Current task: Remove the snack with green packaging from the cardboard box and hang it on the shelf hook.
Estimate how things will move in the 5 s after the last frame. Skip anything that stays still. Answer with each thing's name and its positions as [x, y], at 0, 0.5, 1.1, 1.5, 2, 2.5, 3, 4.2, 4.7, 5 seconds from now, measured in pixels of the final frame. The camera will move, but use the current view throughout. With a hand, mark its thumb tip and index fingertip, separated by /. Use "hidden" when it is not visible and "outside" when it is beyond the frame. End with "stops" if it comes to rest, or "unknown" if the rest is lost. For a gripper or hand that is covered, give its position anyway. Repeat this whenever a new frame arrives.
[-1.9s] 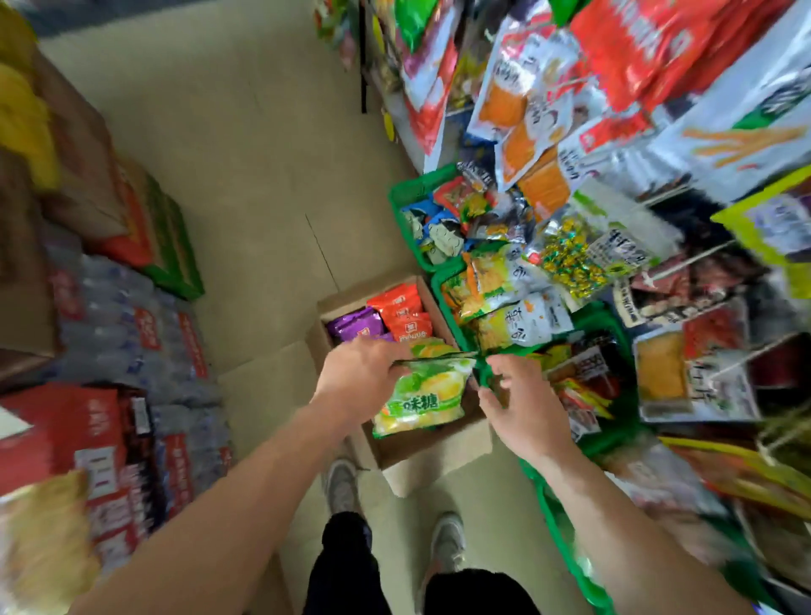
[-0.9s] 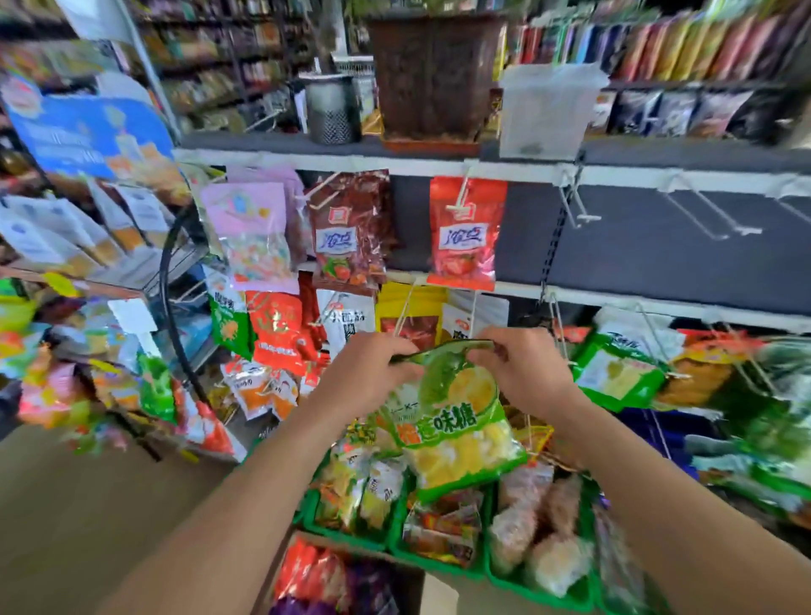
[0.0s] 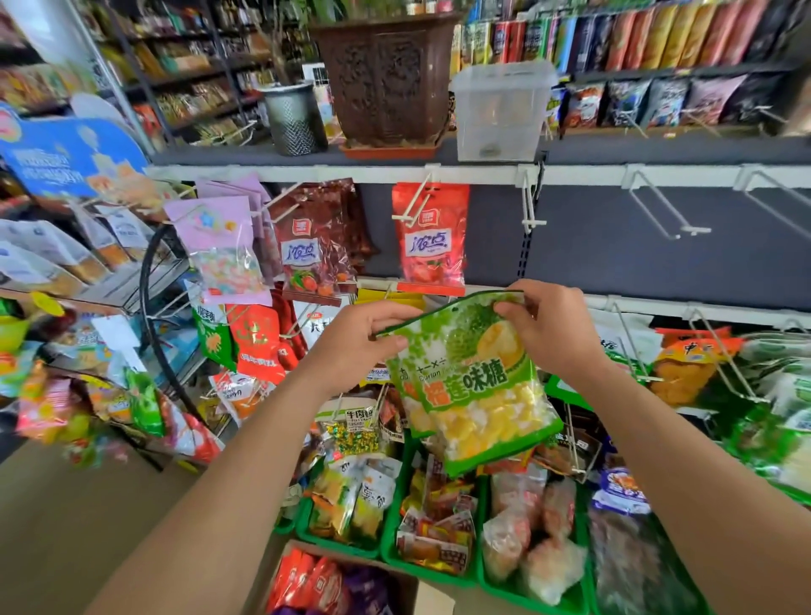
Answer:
green durian candy bag: [482, 378] [491, 369] [506, 368] [546, 333] [534, 280] [518, 273] [528, 264] hidden hidden hidden
green durian candy bag: [409, 393] [442, 371] [484, 353] [461, 345] [477, 346] [495, 335] [519, 342] [562, 260] [547, 266] [535, 239]
green durian candy bag: hidden hidden hidden hidden hidden hidden hidden [453, 350] [459, 351] [464, 325]
left hand: [406, 339]/[422, 310] [424, 319]/[434, 299] [442, 314]/[448, 296] [410, 306]/[414, 301] [418, 320]/[423, 317] [429, 316]/[430, 313] [449, 314]/[449, 309] [429, 316]/[427, 312] [436, 313]/[436, 307] [443, 292]/[444, 289]
right hand: [499, 301]/[507, 314] [521, 293]/[528, 310] [542, 299]/[550, 316] [581, 278]/[585, 296] [571, 232]/[583, 253] [561, 249]/[581, 230] [512, 324]/[510, 319] [568, 227]/[563, 224] [558, 226]/[554, 222] [554, 206]/[550, 205]

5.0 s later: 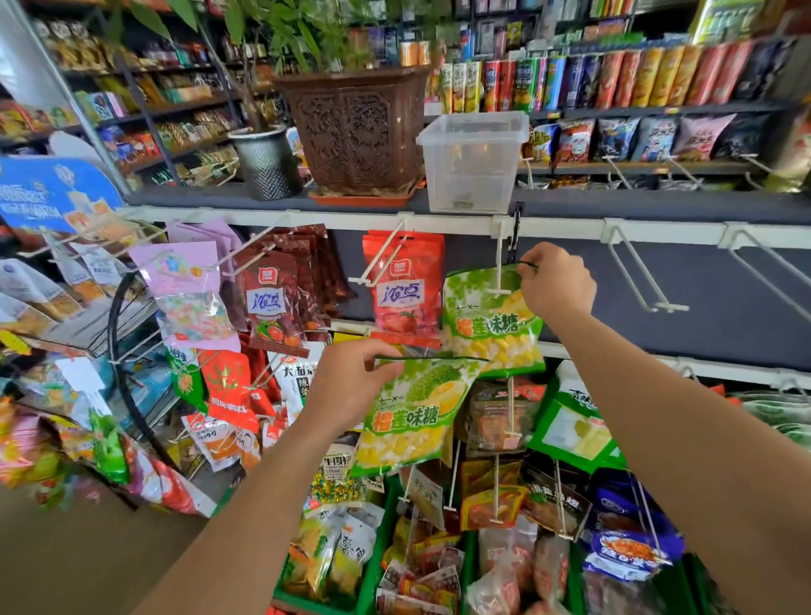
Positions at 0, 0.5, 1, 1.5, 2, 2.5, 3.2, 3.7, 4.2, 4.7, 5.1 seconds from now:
green durian candy bag: [492, 320] [500, 302] [500, 302] [500, 302] [500, 302] [500, 302] hidden hidden hidden hidden hidden
green durian candy bag: [414, 412] [436, 407] [491, 393] [487, 347] [498, 340] [489, 336] [498, 294] [496, 296] [496, 296] hidden hidden
left hand: [401, 362]/[403, 358] [423, 357]/[425, 355] [444, 339]/[443, 319] [426, 371]/[422, 353] [423, 379]/[419, 362] [423, 381]/[419, 363] [399, 390]/[392, 372] [352, 418]/[346, 391] [224, 508]/[219, 469] outside outside
right hand: [528, 263]/[524, 261] [493, 349]/[489, 341] [514, 328]/[509, 327] [510, 296]/[506, 293] [520, 290]/[516, 288] [515, 368]/[516, 336] [495, 334]/[481, 291] [452, 392]/[446, 349] [317, 464]/[312, 420] [294, 591]/[275, 557] outside

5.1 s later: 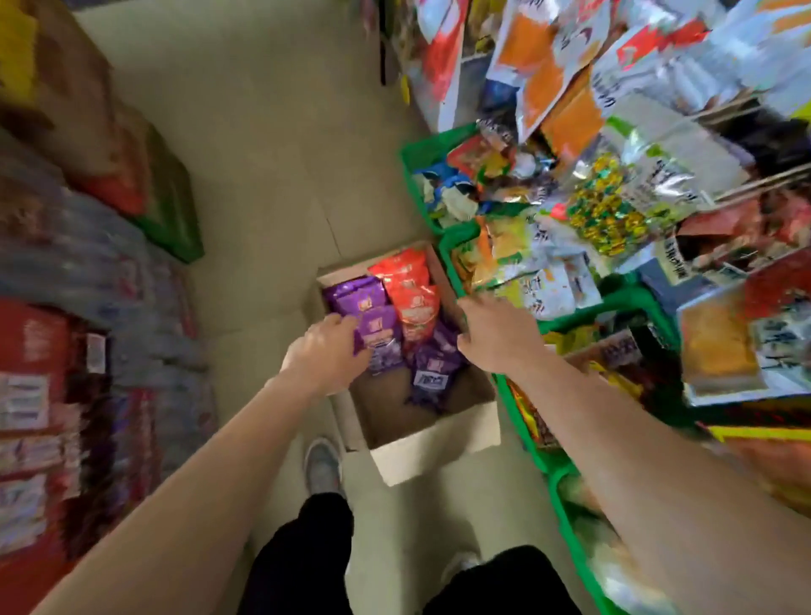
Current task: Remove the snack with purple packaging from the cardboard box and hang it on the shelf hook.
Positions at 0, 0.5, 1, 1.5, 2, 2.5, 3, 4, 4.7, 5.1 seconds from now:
purple candy bag with white label: [432, 377] [432, 377] [432, 377] [435, 370] [436, 371] [438, 369] [423, 388] [411, 375] hidden hidden
purple candy bag with white label: hidden [452, 349] [452, 349] [452, 349] hidden hidden hidden hidden [393, 311] hidden
left hand: [367, 352]/[356, 324] [383, 365]/[380, 343] [429, 365]/[433, 325] [438, 346]/[440, 341] [441, 346]/[440, 339] [447, 346]/[446, 339] [421, 364]/[424, 361] [407, 359]/[411, 356] [494, 179]/[506, 140] unknown
right hand: [458, 334]/[462, 305] [444, 384]/[449, 366] [455, 398]/[457, 388] [452, 397]/[454, 383] [453, 396]/[455, 386] [453, 398]/[455, 385] [430, 384]/[436, 358] [426, 369]/[434, 345] [654, 239]/[754, 142] unknown

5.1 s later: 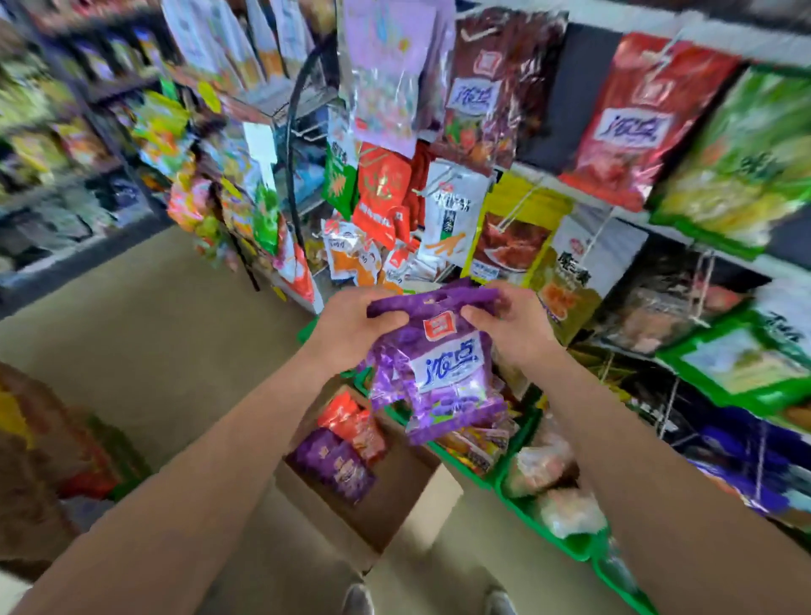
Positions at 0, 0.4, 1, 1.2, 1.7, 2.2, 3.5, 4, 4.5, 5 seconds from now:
purple candy bag with white label: [449, 361] [538, 333] [675, 291] outside outside outside outside stops
purple candy bag with white label: [390, 370] [467, 343] [542, 309] [609, 302] [741, 319] [758, 319] outside outside outside outside
left hand: [406, 316]/[405, 319] [483, 285]/[485, 282] [556, 255]/[544, 264] [619, 243]/[616, 247] [762, 250]/[769, 246] [781, 249]/[796, 243] outside outside outside outside
right hand: [462, 312]/[464, 301] [551, 275]/[541, 259] [710, 255]/[714, 242] outside outside outside outside outside outside outside

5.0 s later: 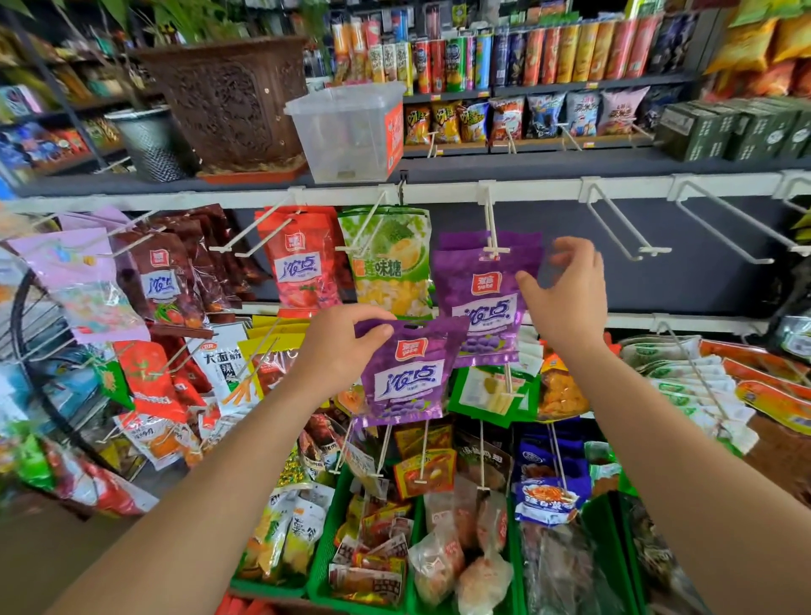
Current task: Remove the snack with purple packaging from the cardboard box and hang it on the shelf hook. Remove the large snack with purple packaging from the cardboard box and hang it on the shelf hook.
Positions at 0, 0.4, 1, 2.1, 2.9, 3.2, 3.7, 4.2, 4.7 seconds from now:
purple candy bag with white label: [483, 306] [492, 281] hidden hidden hidden hidden hidden hidden hidden
purple candy bag with white label: [408, 374] [445, 370] [489, 314] [473, 292] [480, 275] [480, 275] [480, 275] hidden hidden
left hand: [387, 325]/[393, 319] [425, 314]/[434, 307] [394, 336]/[397, 323] [394, 343]/[394, 326] [382, 343]/[375, 317] [307, 383]/[295, 352] [75, 548]/[66, 533] outside outside
right hand: [520, 270]/[550, 250] [484, 328]/[485, 321] [523, 258]/[524, 256] [471, 331]/[470, 276] [471, 332]/[474, 286] [385, 364]/[387, 318] [182, 475]/[171, 427] outside/[116, 592] outside

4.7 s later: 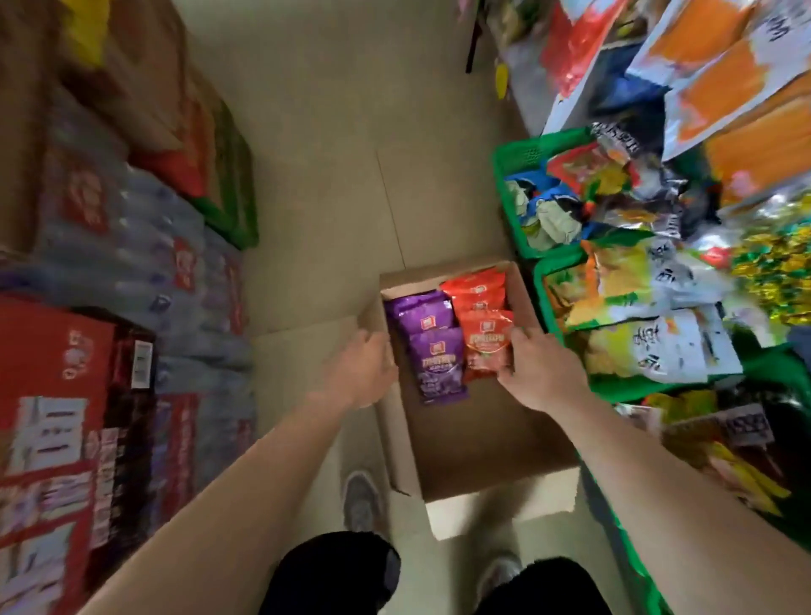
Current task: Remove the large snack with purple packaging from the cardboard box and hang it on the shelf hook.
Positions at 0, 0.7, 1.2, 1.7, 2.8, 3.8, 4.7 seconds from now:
large purple Meijue candy bag: [440, 364] [440, 364] [429, 365] [429, 369] [428, 370] [428, 377] [429, 377]
large purple Meijue candy bag: [428, 320] [428, 320] [428, 320] [433, 333] [441, 342] [440, 354] [436, 346]
large purple Meijue candy bag: hidden [419, 307] [419, 307] [419, 307] [424, 322] [426, 326] hidden
left hand: [395, 368]/[386, 343] [400, 345]/[395, 324] [424, 348]/[423, 340] [424, 353]/[422, 344] [423, 350]/[422, 337] [422, 362]/[421, 353] [424, 358]/[421, 344]
right hand: [497, 364]/[505, 337] [441, 352]/[445, 331] [438, 340]/[433, 333] [445, 323]/[442, 312] [437, 311]/[425, 293] [442, 326]/[446, 298] [440, 316]/[438, 298]

